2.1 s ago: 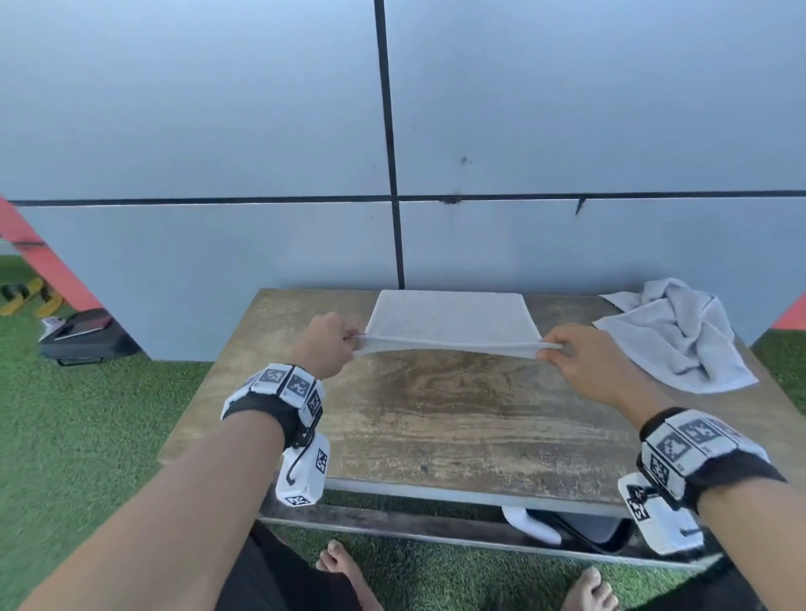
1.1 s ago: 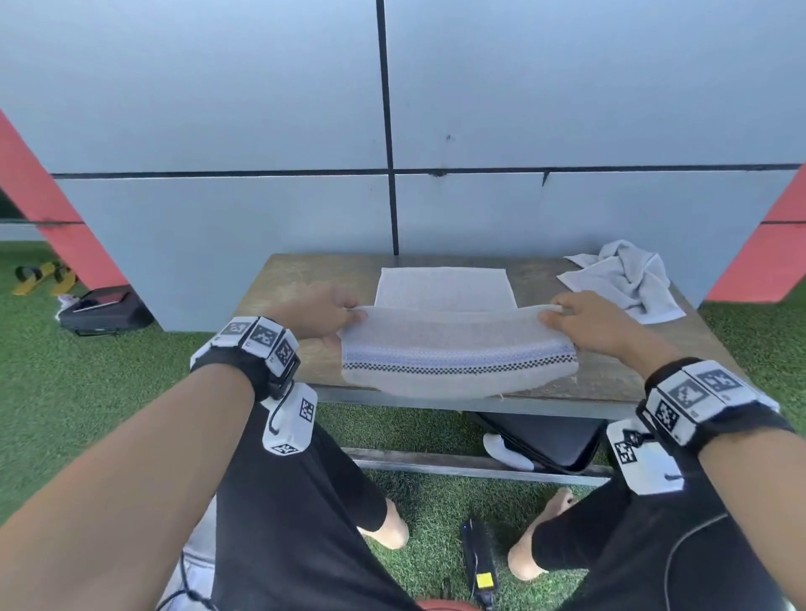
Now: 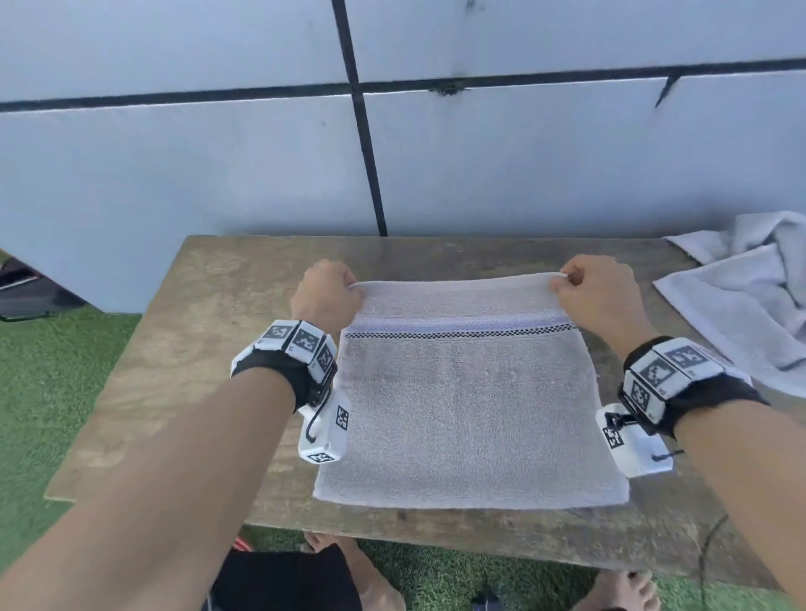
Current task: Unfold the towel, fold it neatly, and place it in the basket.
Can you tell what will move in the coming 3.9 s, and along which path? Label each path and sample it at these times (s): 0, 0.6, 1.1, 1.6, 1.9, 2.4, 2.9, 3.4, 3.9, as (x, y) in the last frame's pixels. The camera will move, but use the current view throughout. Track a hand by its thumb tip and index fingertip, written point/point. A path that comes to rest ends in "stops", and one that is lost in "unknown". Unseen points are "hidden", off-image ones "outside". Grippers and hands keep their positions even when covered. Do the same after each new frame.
light grey towel with checkered stripe: (467, 393) (468, 394) (466, 399) (465, 396) (458, 412) (461, 446) (475, 414) (475, 308) (447, 467)
left hand: (362, 288)/(355, 293) (349, 294)/(356, 293) (361, 314)/(348, 313) (348, 299)/(346, 299) (327, 323)/(318, 316) (293, 356)/(281, 348) (262, 263)/(254, 254) (199, 273)/(206, 288) (299, 495)/(280, 543)
right hand: (561, 280)/(559, 288) (548, 286)/(552, 283) (546, 301)/(552, 299) (572, 292)/(571, 305) (593, 312)/(588, 313) (652, 340)/(645, 338) (754, 235)/(700, 236) (765, 289)/(744, 282) (619, 508)/(616, 520)

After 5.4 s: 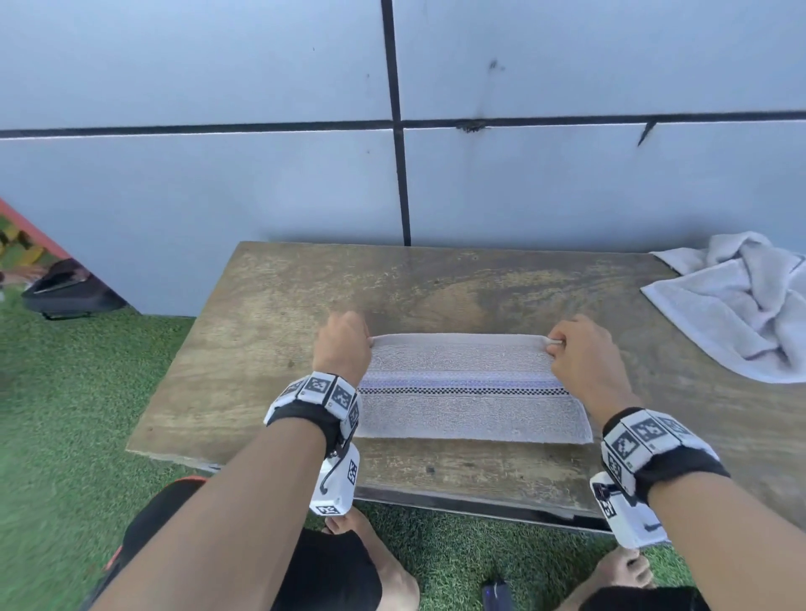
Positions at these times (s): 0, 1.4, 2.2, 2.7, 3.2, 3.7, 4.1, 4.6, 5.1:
light grey towel with checkered stripe: (467, 388) (486, 364) (475, 411) (469, 421) (469, 408) stops
left hand: (367, 338)/(361, 350) (360, 328)/(345, 327) (360, 430)/(346, 459) (345, 435)/(332, 453) (468, 398)/(463, 360) (465, 399)/(461, 360) (464, 404)/(449, 359) (438, 399)/(423, 355) (421, 399)/(406, 356)
right hand: (555, 345)/(551, 352) (637, 337)/(638, 339) (602, 436)/(617, 470) (594, 472)/(620, 480) (473, 410)/(471, 364) (478, 410)/(478, 365) (478, 412)/(494, 364) (500, 412)/(526, 363) (525, 409)/(555, 368)

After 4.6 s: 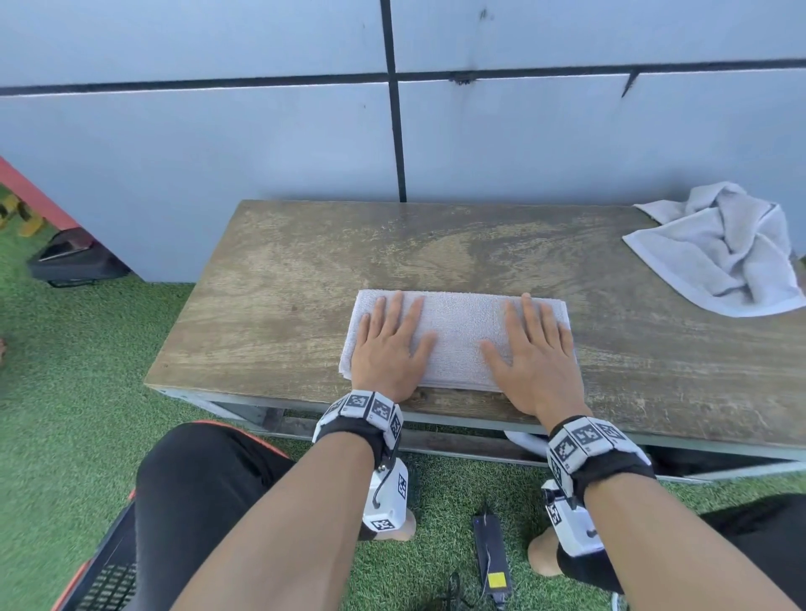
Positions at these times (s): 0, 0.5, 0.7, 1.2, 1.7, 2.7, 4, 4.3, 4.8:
light grey towel with checkered stripe: (458, 340) (459, 341) (458, 341) (460, 336) (468, 339) (475, 334) (461, 347) stops
left hand: (431, 333)/(418, 296) (416, 333)/(401, 296) (401, 333)/(389, 300) (408, 347)/(378, 314) (377, 400)/(406, 377) (416, 359)/(422, 365) (413, 307)/(405, 328) (427, 302)/(402, 317) (460, 338)/(444, 299)
right hand: (487, 342)/(513, 301) (510, 340)/(538, 304) (511, 339)/(536, 304) (478, 378)/(463, 343) (523, 403)/(485, 337) (508, 378)/(494, 368) (504, 321)/(514, 345) (504, 312)/(512, 325) (469, 346)/(471, 308)

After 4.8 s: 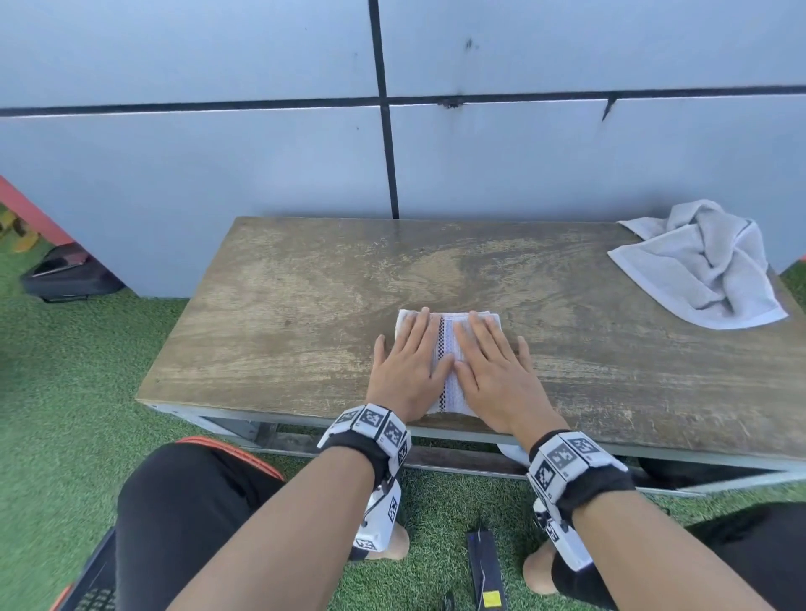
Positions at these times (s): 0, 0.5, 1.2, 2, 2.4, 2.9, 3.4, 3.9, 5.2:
light grey towel with checkered stripe: (448, 362) (448, 369) (442, 381) (447, 381) (448, 387) (292, 360) outside (183, 570) (56, 590)
left hand: (450, 351)/(434, 313) (417, 327)/(404, 301) (429, 364)/(425, 328) (413, 370)/(397, 332) (412, 371)/(401, 362) (245, 337)/(239, 335) outside (157, 594)/(154, 595) (66, 407)/(86, 409)
right hand: (458, 359)/(461, 322) (469, 358)/(486, 380) (452, 363)/(452, 328) (476, 369)/(491, 331) (473, 381)/(490, 353) (336, 316)/(353, 277) outside (156, 551)/(180, 510) outside

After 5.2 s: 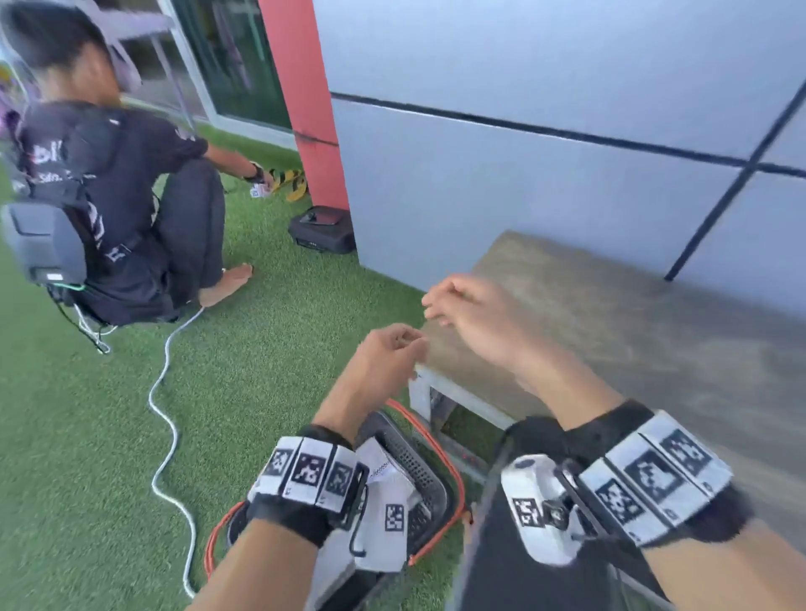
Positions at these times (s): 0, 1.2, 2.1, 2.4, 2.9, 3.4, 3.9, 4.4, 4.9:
left hand: (428, 340)/(433, 348) outside outside outside (753, 401)/(753, 397) outside outside outside outside
right hand: (431, 294)/(420, 307) outside outside outside outside outside outside outside outside

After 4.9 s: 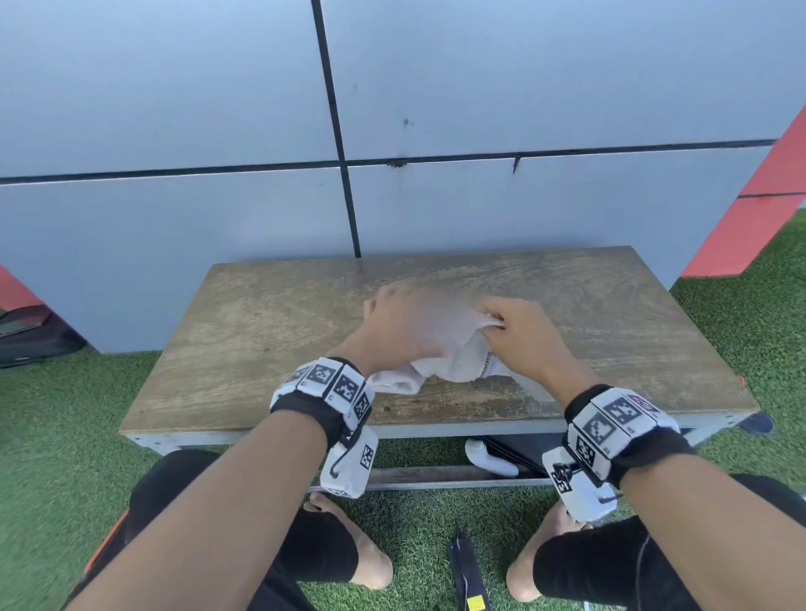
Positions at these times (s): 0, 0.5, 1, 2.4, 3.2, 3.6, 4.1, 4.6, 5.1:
light grey towel with checkered stripe: (456, 350) (444, 349) (429, 330) (386, 361) (405, 204) (402, 210) (403, 238) (403, 292) (400, 317)
left hand: (445, 343)/(446, 309) (455, 322)/(448, 299) (428, 303)/(423, 277) (361, 381)/(349, 375) (338, 172)/(333, 171) (339, 174)/(331, 177) (318, 241)/(327, 244) (315, 330)/(308, 342) (285, 317)/(263, 347)
right hand: (488, 326)/(473, 329) (470, 316)/(492, 334) (462, 305)/(475, 322) (409, 362)/(410, 371) (461, 161)/(463, 167) (463, 178)/(468, 187) (473, 233)/(477, 242) (489, 318)/(489, 322) (510, 307)/(517, 326)

